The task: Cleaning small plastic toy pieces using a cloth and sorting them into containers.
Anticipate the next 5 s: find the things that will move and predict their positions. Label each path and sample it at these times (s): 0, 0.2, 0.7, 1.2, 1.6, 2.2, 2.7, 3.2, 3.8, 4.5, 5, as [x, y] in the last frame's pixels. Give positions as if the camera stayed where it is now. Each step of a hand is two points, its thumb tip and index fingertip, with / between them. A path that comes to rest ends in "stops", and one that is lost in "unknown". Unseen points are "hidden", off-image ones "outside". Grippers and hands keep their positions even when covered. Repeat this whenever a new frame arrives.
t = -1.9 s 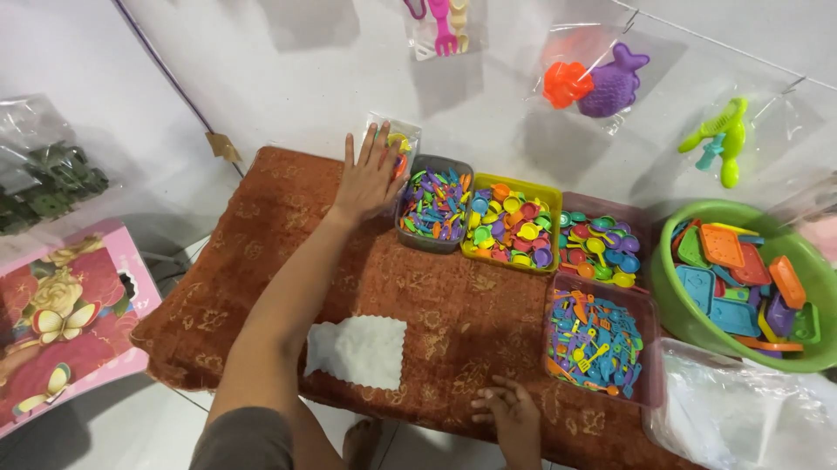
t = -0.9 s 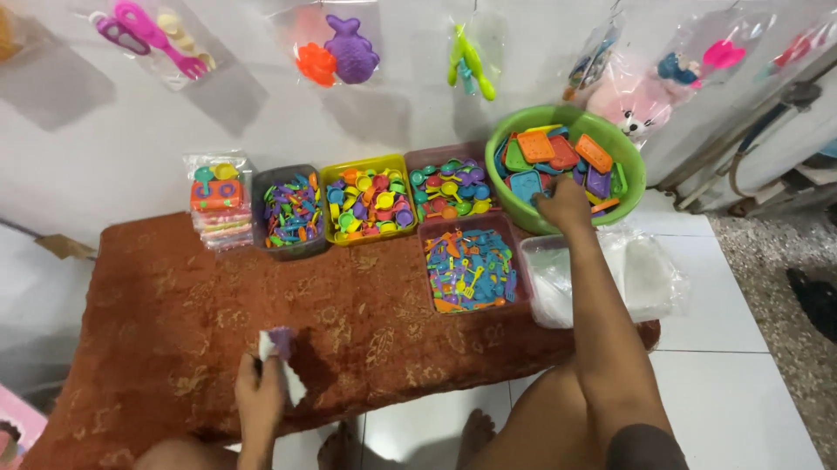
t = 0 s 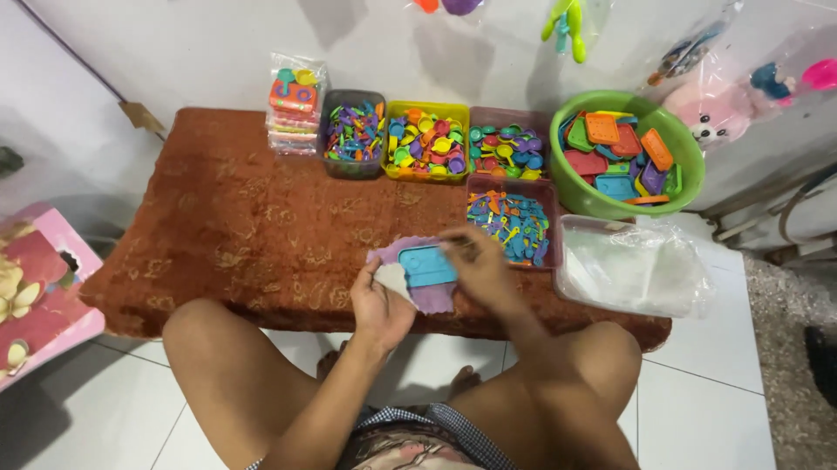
purple and white cloth: [408, 277] [388, 271] [385, 245] [388, 163] [399, 152] [406, 144] [404, 149] [407, 161] [398, 157] [395, 145] [397, 153]
blue plastic toy stove tray: [426, 265] [408, 280] [395, 235] [403, 152] [411, 136] [431, 138] [418, 151] [423, 144] [422, 149] [409, 157] [421, 156]
left hand: [379, 251]/[402, 239] [357, 261]/[379, 253] [357, 231]/[384, 218] [362, 142]/[393, 135] [370, 131]/[395, 125] [386, 114]/[403, 121] [378, 120]/[390, 126] [389, 124]/[408, 133] [376, 102]/[403, 116] [392, 128]/[397, 145] [394, 125]/[402, 156]
right hand: [445, 252]/[439, 241] [396, 288]/[390, 266] [399, 249]/[395, 224] [407, 171]/[393, 136] [410, 157]/[408, 127] [424, 154]/[421, 127] [416, 165]/[405, 136] [409, 154]/[422, 119] [412, 165]/[422, 119] [389, 187]/[392, 142] [409, 181]/[418, 139]

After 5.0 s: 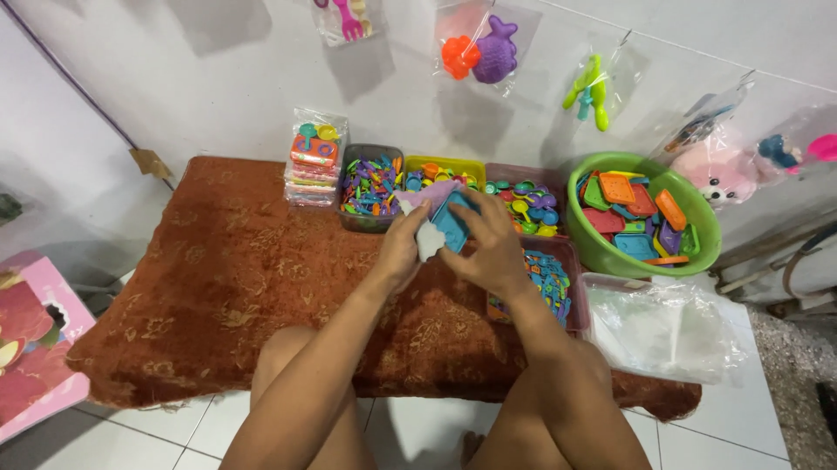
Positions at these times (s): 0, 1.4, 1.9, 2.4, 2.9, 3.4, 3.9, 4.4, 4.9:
purple and white cloth: [425, 217] [421, 224] [423, 221] [412, 205] [418, 202] [425, 215] [429, 226] [424, 219] [427, 216]
left hand: [429, 192]/[435, 222] [422, 197]/[425, 218] [420, 198]/[423, 213] [436, 213]/[436, 215] [430, 201]/[431, 207] [429, 199]/[436, 218] [425, 193]/[439, 218] [412, 193]/[434, 208] [432, 204]/[445, 241]
right hand: [437, 245]/[448, 204] [423, 259]/[442, 205] [438, 242]/[452, 197] [427, 254]/[442, 215] [432, 243]/[437, 219] [440, 236]/[441, 213] [442, 223]/[451, 201] [432, 242]/[436, 216] [453, 225]/[451, 205]

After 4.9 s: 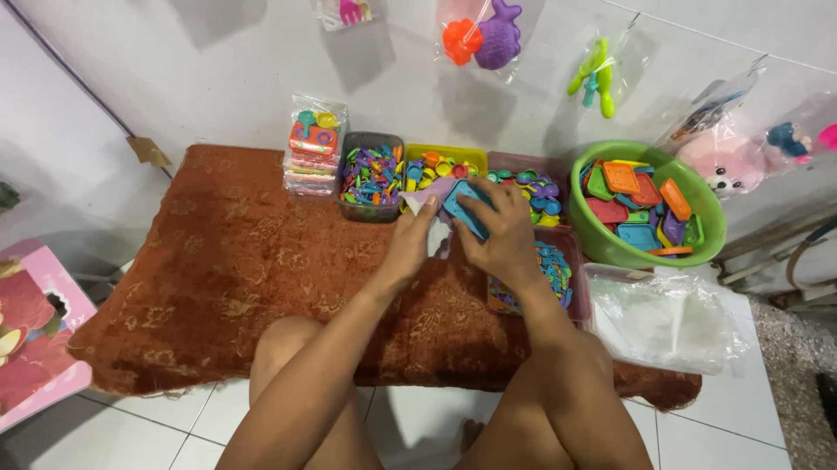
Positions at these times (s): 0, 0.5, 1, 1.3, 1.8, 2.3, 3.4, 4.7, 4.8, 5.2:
purple and white cloth: [430, 209] [428, 223] [433, 229] [431, 221] [433, 231] [424, 228] [430, 241] [475, 204] [470, 204] [458, 204]
blue plastic toy stove tray: [468, 209] [453, 216] [460, 203] [464, 202] [457, 209] [453, 213] [451, 215] [454, 222] [446, 211] [428, 208]
left hand: [435, 197]/[448, 234] [418, 188]/[437, 212] [421, 189]/[436, 216] [418, 188]/[434, 221] [431, 185]/[452, 216] [409, 187]/[424, 207] [422, 195]/[443, 212] [468, 243]/[449, 190] [465, 232]/[444, 182] [404, 192]/[427, 193]
right hand: [457, 218]/[455, 197] [442, 226]/[445, 200] [445, 211]/[457, 184] [447, 207]/[455, 183] [441, 214]/[441, 193] [437, 219]/[453, 188] [435, 224]/[454, 190] [465, 198]/[475, 206] [472, 200]/[473, 210] [454, 216]/[458, 224]

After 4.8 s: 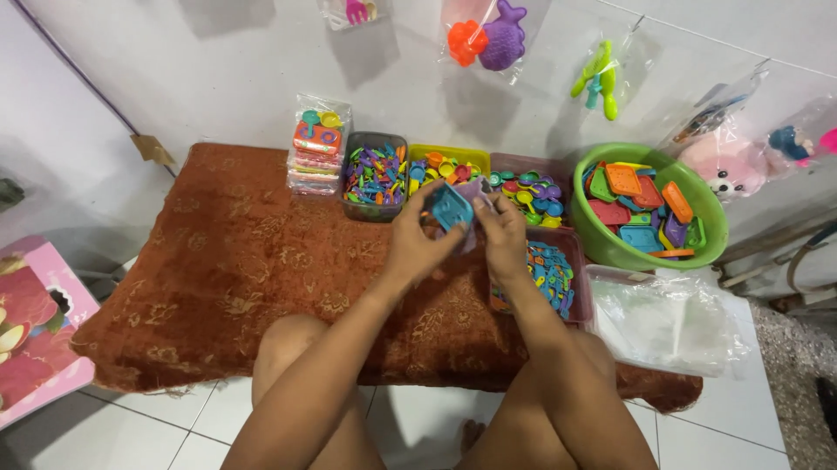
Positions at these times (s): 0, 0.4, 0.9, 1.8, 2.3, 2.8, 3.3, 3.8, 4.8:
purple and white cloth: [475, 202] [463, 202] [451, 201] [441, 198] [458, 215] [440, 196] [448, 195] [430, 198] [430, 207]
blue plastic toy stove tray: [450, 209] [433, 206] [424, 200] [413, 196] [434, 215] [425, 200] [441, 226] [411, 196] [403, 201]
left hand: [470, 231]/[449, 180] [409, 189]/[431, 191] [406, 184]/[428, 189] [397, 183]/[416, 192] [428, 191]/[440, 206] [424, 185]/[434, 197] [446, 205]/[439, 200] [405, 188]/[424, 197] [386, 192]/[409, 195]
right hand: [476, 198]/[478, 208] [458, 214]/[463, 222] [444, 221]/[452, 229] [431, 237]/[439, 240] [460, 217]/[461, 226] [434, 230]/[441, 236] [450, 222]/[457, 229] [426, 237]/[431, 236] [423, 247]/[428, 249]

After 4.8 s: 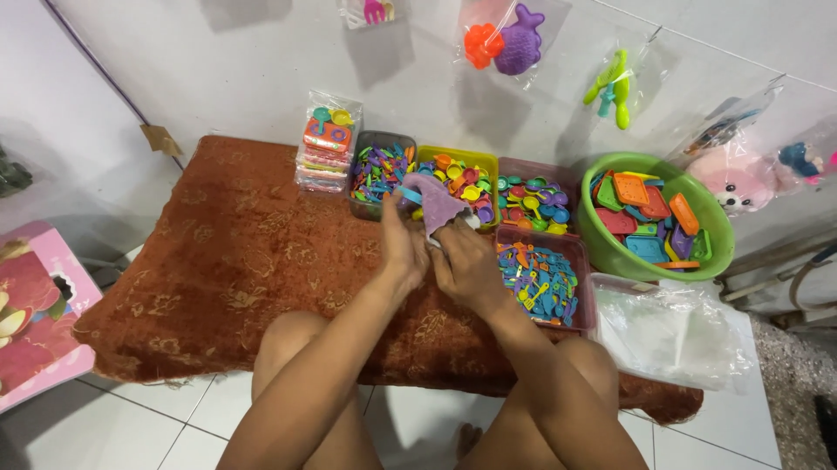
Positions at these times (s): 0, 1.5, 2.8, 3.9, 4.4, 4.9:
purple and white cloth: [438, 204] [452, 196] [444, 196] [457, 203] [453, 202] [445, 197]
blue plastic toy stove tray: [411, 197] [427, 211] [415, 202] [438, 216] [431, 224] [420, 224]
left hand: [394, 187]/[417, 191] [414, 197]/[431, 195] [400, 189]/[427, 190] [436, 205]/[440, 196] [426, 203]/[431, 205] [412, 181]/[433, 191]
right hand: [430, 243]/[434, 246] [439, 229]/[444, 232] [436, 238]/[438, 240] [452, 220]/[456, 230] [446, 225]/[451, 230] [432, 236]/[437, 238]

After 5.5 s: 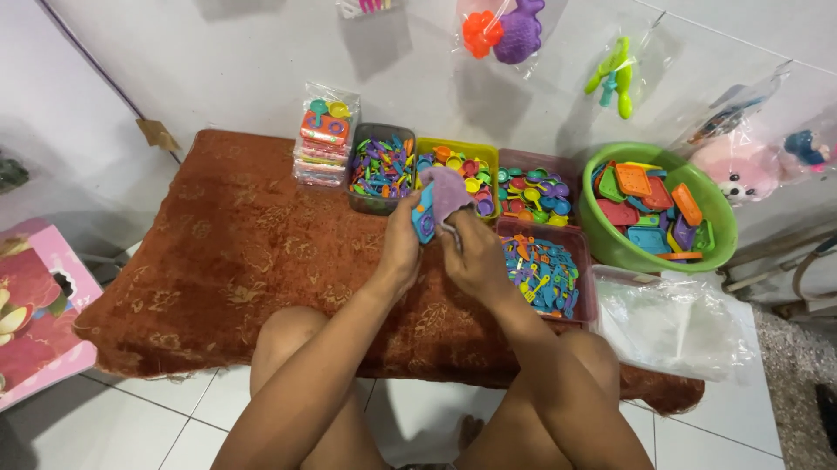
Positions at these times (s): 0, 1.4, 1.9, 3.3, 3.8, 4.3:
purple and white cloth: [449, 193] [469, 201] [462, 197] [463, 203] [461, 198] [468, 197]
blue plastic toy stove tray: [424, 215] [443, 210] stops
left hand: [416, 189]/[430, 193] [454, 235]/[439, 188] [446, 234]/[441, 180] [454, 234]/[433, 170] [461, 238]/[441, 173] [455, 231]/[440, 182]
right hand: [440, 231]/[443, 231] [468, 214]/[474, 226] stops

